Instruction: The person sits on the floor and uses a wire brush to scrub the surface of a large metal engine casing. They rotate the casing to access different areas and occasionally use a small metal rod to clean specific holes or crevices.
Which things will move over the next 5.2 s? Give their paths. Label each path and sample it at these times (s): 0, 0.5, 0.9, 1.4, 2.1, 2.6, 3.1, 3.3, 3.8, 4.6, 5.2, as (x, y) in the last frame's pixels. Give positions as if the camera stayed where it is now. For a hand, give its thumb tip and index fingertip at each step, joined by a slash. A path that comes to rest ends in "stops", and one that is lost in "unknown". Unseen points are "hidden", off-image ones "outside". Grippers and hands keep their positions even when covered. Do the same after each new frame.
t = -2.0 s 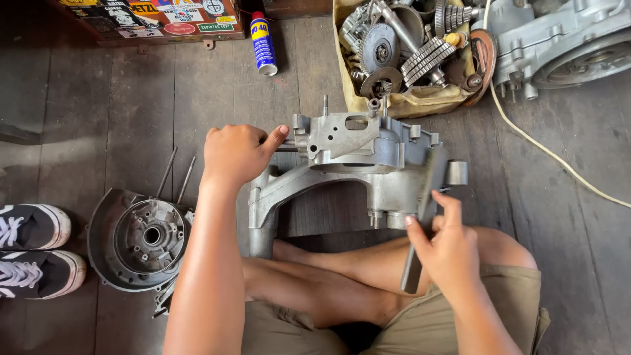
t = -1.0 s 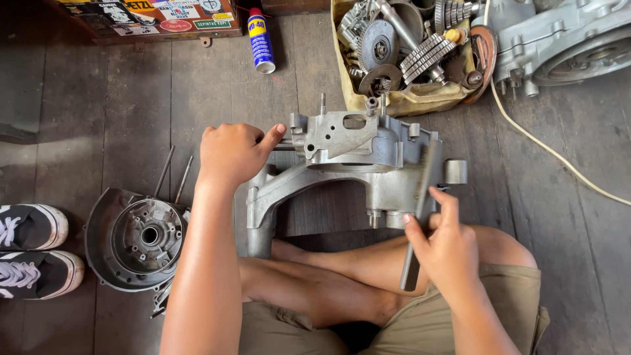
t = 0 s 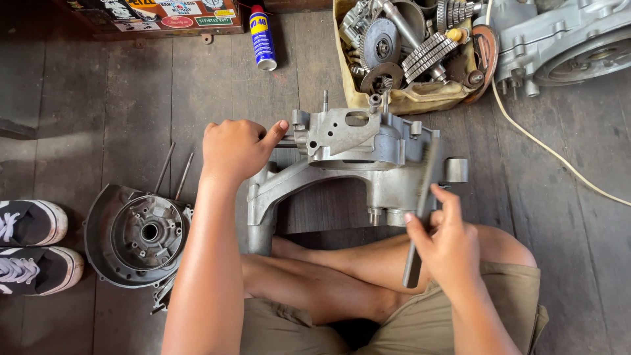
wire brush with flat gray handle: (422, 211) (419, 210) (424, 211) (418, 208) (428, 211) (412, 212) (413, 211) (423, 213) (421, 215) (411, 217) (421, 182)
right hand: (412, 220)/(433, 189) (408, 222)/(429, 187) (413, 220)/(435, 188) (408, 220)/(429, 185) (417, 219)/(441, 189) (399, 223)/(423, 187) (399, 223)/(423, 184) (411, 221)/(434, 189) (410, 223)/(433, 188) (399, 226)/(424, 186) (403, 195)/(423, 152)

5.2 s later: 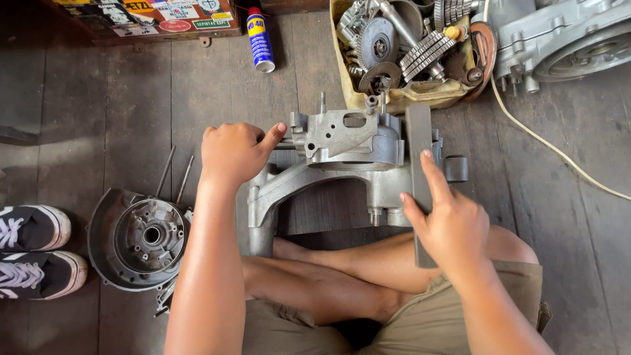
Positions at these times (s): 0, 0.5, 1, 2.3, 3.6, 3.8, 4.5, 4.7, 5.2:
wire brush with flat gray handle: (422, 184) (418, 192) (416, 173) (425, 184) (431, 185) (427, 179) (418, 208) (422, 205) (433, 217)
right hand: (404, 197)/(423, 154) (403, 204)/(419, 160) (412, 181)/(421, 140) (418, 204)/(422, 161) (431, 212)/(429, 169) (425, 204)/(428, 161) (406, 228)/(422, 184) (409, 221)/(427, 182) (423, 222)/(447, 189)

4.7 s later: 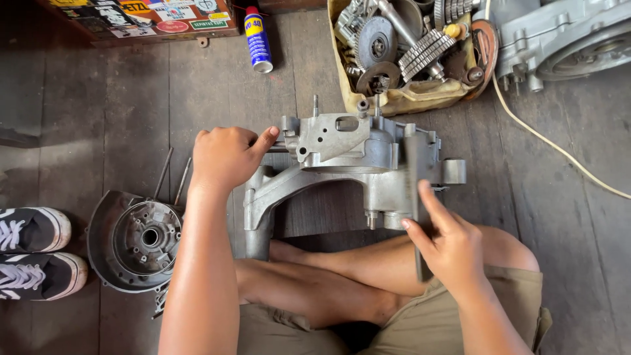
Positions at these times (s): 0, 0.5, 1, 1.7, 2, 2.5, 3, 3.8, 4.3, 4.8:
wire brush with flat gray handle: (419, 207) (431, 219) (416, 216) (426, 213) (423, 207) (415, 219) (425, 217) (414, 220) (478, 208) (630, 174)
left hand: (274, 130)/(246, 160) (276, 129)/(249, 157) (273, 127)/(244, 158) (270, 127)/(256, 132) (259, 120)/(247, 130) (258, 139)/(248, 120) (246, 151)/(217, 126) (245, 159)/(226, 129) (229, 142)/(226, 143) (222, 154)/(215, 134)
right hand: (407, 223)/(425, 184) (421, 224)/(445, 190) (401, 229)/(430, 183) (415, 223)/(443, 174) (408, 231)/(438, 171) (404, 235)/(423, 191) (410, 231)/(442, 187) (395, 239)/(433, 189) (482, 222)/(497, 172) outside

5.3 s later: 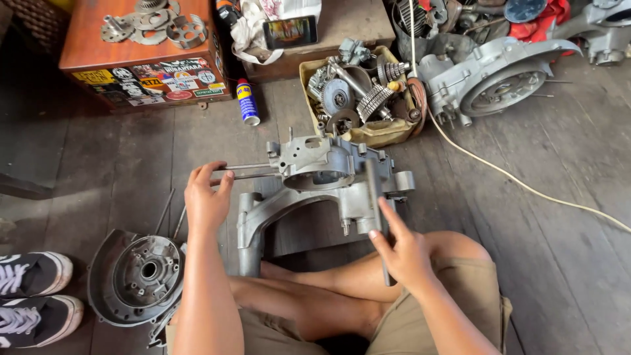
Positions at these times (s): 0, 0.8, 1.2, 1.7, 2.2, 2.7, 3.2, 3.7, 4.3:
wire brush with flat gray handle: (380, 222) (379, 220) (463, 135) (385, 224) (382, 223) (390, 216) (387, 218) (374, 219) (382, 213)
right hand: (374, 237)/(381, 201) (373, 237)/(381, 198) (481, 165)/(475, 77) (379, 238)/(386, 204) (373, 239)/(380, 199) (382, 232)/(390, 195) (379, 234)/(392, 199) (367, 238)/(379, 199) (373, 229)/(390, 193)

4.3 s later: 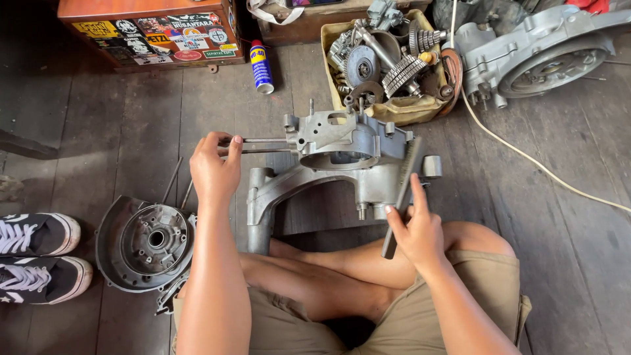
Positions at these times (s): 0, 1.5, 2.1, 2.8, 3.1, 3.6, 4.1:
wire brush with flat gray handle: (402, 196) (394, 208) (390, 222) (441, 168) (442, 173) (416, 139) (421, 145)
right hand: (391, 212)/(413, 174) (383, 226)/(401, 185) (403, 243)/(398, 210) (448, 168)/(443, 170) (442, 173)/(441, 171) (419, 145)/(417, 154) (426, 148)/(420, 153)

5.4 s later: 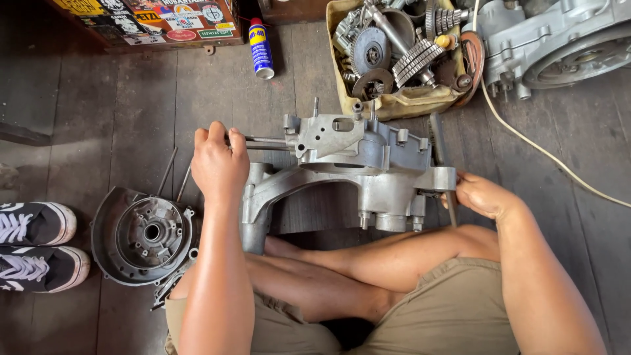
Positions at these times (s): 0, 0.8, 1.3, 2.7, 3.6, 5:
wire brush with flat gray handle: (443, 164) (446, 163) (443, 155) (470, 159) (482, 138) (448, 153)
right hand: (449, 184)/(437, 179) (453, 168)/(446, 180) (450, 167)/(442, 172) (472, 167)/(461, 166) (490, 120)/(480, 140) (453, 149)/(456, 162)

